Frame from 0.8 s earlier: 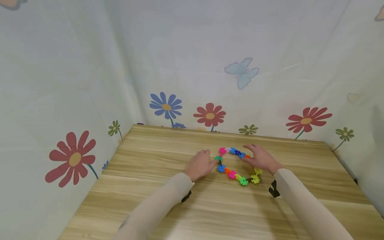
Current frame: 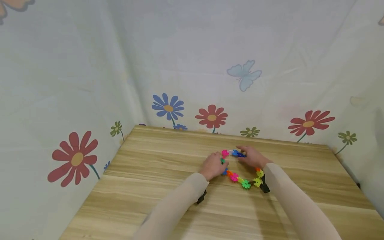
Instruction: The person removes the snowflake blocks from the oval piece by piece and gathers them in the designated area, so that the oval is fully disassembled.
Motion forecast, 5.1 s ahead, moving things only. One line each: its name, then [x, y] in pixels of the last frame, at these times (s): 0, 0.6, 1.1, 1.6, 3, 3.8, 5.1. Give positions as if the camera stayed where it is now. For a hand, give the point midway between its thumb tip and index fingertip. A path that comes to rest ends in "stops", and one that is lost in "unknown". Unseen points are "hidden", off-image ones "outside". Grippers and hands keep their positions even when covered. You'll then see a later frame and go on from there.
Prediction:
multicolored snowflake block ring: [242, 169] [236, 176] [229, 186] [221, 192] [220, 184] [226, 180] [226, 182]
pink snowflake block: [225, 153] [223, 157] [218, 164] [212, 168] [215, 160] [214, 158] [212, 162]
white snowflake block: [230, 152] [229, 157] [224, 165] [218, 170] [220, 160] [220, 158] [218, 160]
light blue snowflake block: [235, 153] [233, 159] [229, 168] [224, 173] hidden [225, 157] [224, 159]
dark blue snowflake block: [240, 155] [238, 161] [233, 170] hidden hidden hidden hidden
left hand: [220, 158] [215, 162] [210, 169] [204, 174] [201, 169] [205, 160] [209, 160]
right hand: [232, 151] [228, 158] [223, 166] [216, 172] [214, 162] stops

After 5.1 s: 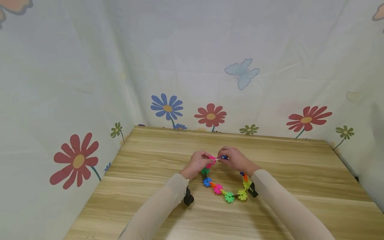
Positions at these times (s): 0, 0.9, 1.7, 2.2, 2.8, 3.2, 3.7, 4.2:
pink snowflake block: [212, 160] [189, 156] [169, 154] [164, 153] [162, 151] stops
left hand: [209, 158] [186, 154] [166, 153] [161, 152] [159, 150] [158, 149] [158, 148] [163, 150]

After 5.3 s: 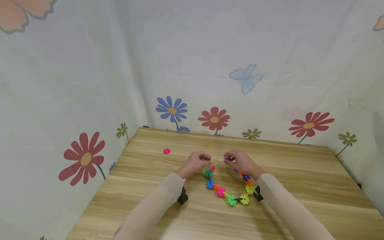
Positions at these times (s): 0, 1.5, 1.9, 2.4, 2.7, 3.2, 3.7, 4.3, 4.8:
white snowflake block: [222, 160] [220, 159] [218, 159] [217, 160] [217, 160] [217, 160] [216, 159] [210, 156] [188, 154]
left hand: [207, 160] [215, 159] [215, 159] [215, 160] [216, 160] [215, 160] [214, 159] [206, 155] [186, 152]

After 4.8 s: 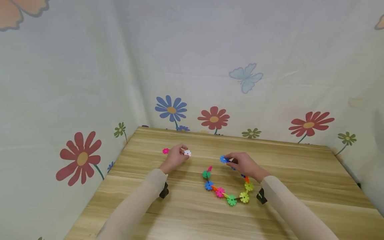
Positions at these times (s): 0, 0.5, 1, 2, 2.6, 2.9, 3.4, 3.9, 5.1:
white snowflake block: [188, 153] [179, 157] [179, 155] stops
light blue snowflake block: [224, 159] [225, 159] [224, 159] [224, 160] [222, 159] [221, 159] [219, 160] [218, 161] [215, 160]
dark blue snowflake block: [229, 161] [230, 161] [229, 161] [229, 161] [227, 161] [226, 161] [224, 161] [224, 162] [221, 162]
left hand: [185, 152] [176, 156] [175, 154] [177, 151] [204, 157] [212, 158] stops

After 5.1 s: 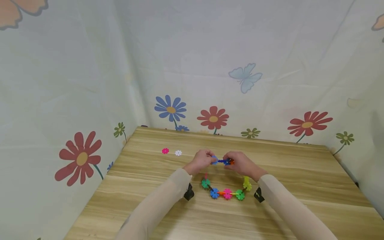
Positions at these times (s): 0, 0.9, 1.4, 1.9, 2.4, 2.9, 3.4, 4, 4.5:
light blue snowflake block: [215, 160] [185, 160] [170, 161] [164, 162] [161, 161] stops
left hand: [212, 158] [183, 158] [168, 159] [162, 160] [159, 160] [158, 160] [162, 157] [187, 159] [205, 160]

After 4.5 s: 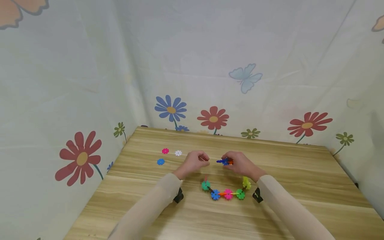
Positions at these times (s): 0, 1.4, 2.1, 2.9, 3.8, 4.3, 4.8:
dark blue snowflake block: [220, 161] [217, 161] [216, 161] [215, 159] [196, 155] [179, 158] [175, 166]
left hand: [205, 161] [213, 161] [213, 161] [213, 160] [194, 154] [178, 158] [173, 166]

